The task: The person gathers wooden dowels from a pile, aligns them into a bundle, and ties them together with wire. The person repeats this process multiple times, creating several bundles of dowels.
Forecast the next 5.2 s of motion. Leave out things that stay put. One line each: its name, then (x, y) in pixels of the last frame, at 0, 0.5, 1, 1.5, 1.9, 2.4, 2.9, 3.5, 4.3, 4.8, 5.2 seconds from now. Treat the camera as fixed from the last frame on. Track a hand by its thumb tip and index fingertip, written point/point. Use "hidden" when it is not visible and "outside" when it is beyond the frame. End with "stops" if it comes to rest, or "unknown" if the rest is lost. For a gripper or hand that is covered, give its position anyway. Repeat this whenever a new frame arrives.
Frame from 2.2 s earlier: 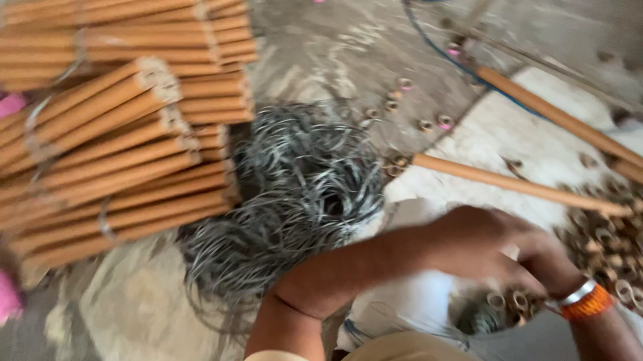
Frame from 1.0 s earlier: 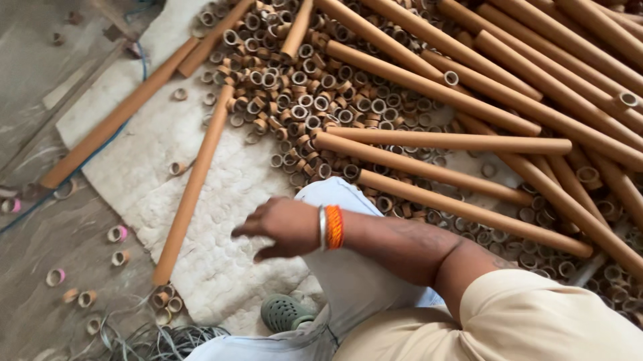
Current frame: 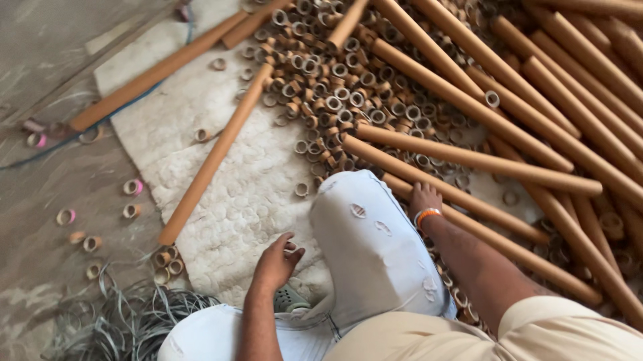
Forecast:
long brown cardboard tube: (490, 239) (361, 225) (123, 193) (109, 221) (172, 199) (203, 191) (187, 207) (76, 268) (138, 211) (166, 201) (172, 210)
long brown cardboard tube: (445, 191) (445, 191) (445, 191) (445, 191) (445, 191) (420, 159) (361, 140) (215, 192) (236, 192) (229, 194) (234, 201)
left hand: (303, 251)/(293, 235) (301, 240)/(289, 223) (288, 224)/(250, 211) (257, 222)/(242, 228) (259, 221)/(246, 226) (256, 224)/(246, 228) (278, 232)/(249, 232) (266, 201)/(263, 201) (271, 224)/(249, 224) (274, 235)/(259, 235) (274, 230)/(249, 225)
right hand: (411, 201)/(416, 183) (374, 166)/(386, 154) (108, 150)/(93, 93) (251, 232)/(239, 206) (322, 164)/(316, 152) (429, 178)/(440, 156) (369, 136)/(386, 125) (225, 182)/(239, 171) (265, 201)/(270, 181) (275, 221)/(273, 207) (258, 207)/(258, 192)

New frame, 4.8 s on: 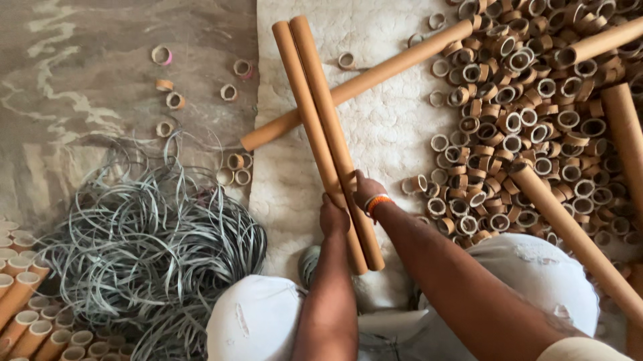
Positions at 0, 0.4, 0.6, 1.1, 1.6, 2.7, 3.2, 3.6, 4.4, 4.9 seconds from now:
long brown cardboard tube: (320, 150) (319, 162) (305, 160) (302, 145) (308, 143) (319, 140) (313, 141) (312, 154) (297, 152) (308, 155)
long brown cardboard tube: (338, 145) (344, 162) (346, 165) (354, 155) (354, 158) (338, 137) (332, 141) (338, 160) (334, 165) (334, 165)
long brown cardboard tube: (588, 251) (588, 251) (588, 251) (456, 223) (493, 125) (359, 129) (349, 133) (350, 150) stops
long brown cardboard tube: hidden hidden hidden (595, 278) (595, 278) (595, 278) (595, 278) (595, 278) (595, 279) (609, 230)
left hand: (344, 205)/(327, 194) (351, 204)/(331, 184) (358, 215)/(343, 189) (349, 235)/(344, 215) (367, 226)/(360, 208) (344, 207)/(322, 190) (339, 199)/(321, 189) (350, 209)/(339, 192) (352, 227)/(345, 213) (400, 215)/(386, 187)
right hand: (354, 193)/(358, 176) (352, 175)/(359, 157) (372, 149)/(379, 133) (503, 275)/(522, 267) (488, 194)/(516, 178) (371, 191)/(376, 177) (362, 199)/(369, 186) (382, 148)/(391, 131) (532, 212)/(542, 207) (488, 148)/(549, 100)

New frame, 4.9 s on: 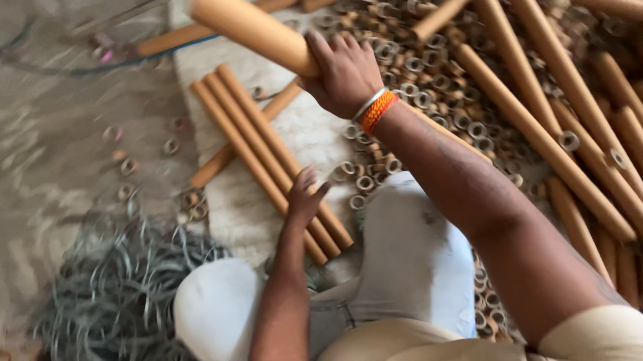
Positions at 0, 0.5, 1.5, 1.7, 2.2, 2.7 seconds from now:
long brown cardboard tube: (259, 172) (259, 172) (260, 177) (256, 176) (244, 178) (245, 163)
long brown cardboard tube: (272, 165) (272, 165) (272, 168) (267, 166) (256, 170) (261, 151)
long brown cardboard tube: (285, 157) (285, 157) (283, 158) (278, 156) (267, 160) (271, 143)
long brown cardboard tube: (357, 88) (222, 143) (244, 183) (238, 180) (231, 184) (245, 170)
left hand: (329, 186)/(311, 169) (265, 189)/(243, 188) (275, 213)/(250, 205) (274, 212)/(248, 206) (286, 220)/(267, 208) (296, 211)/(292, 200)
right hand: (304, 83)/(313, 36) (244, 145)/(257, 123) (308, 201)/(307, 196) (294, 194)/(298, 183) (263, 148)/(268, 141) (377, 156)/(383, 150)

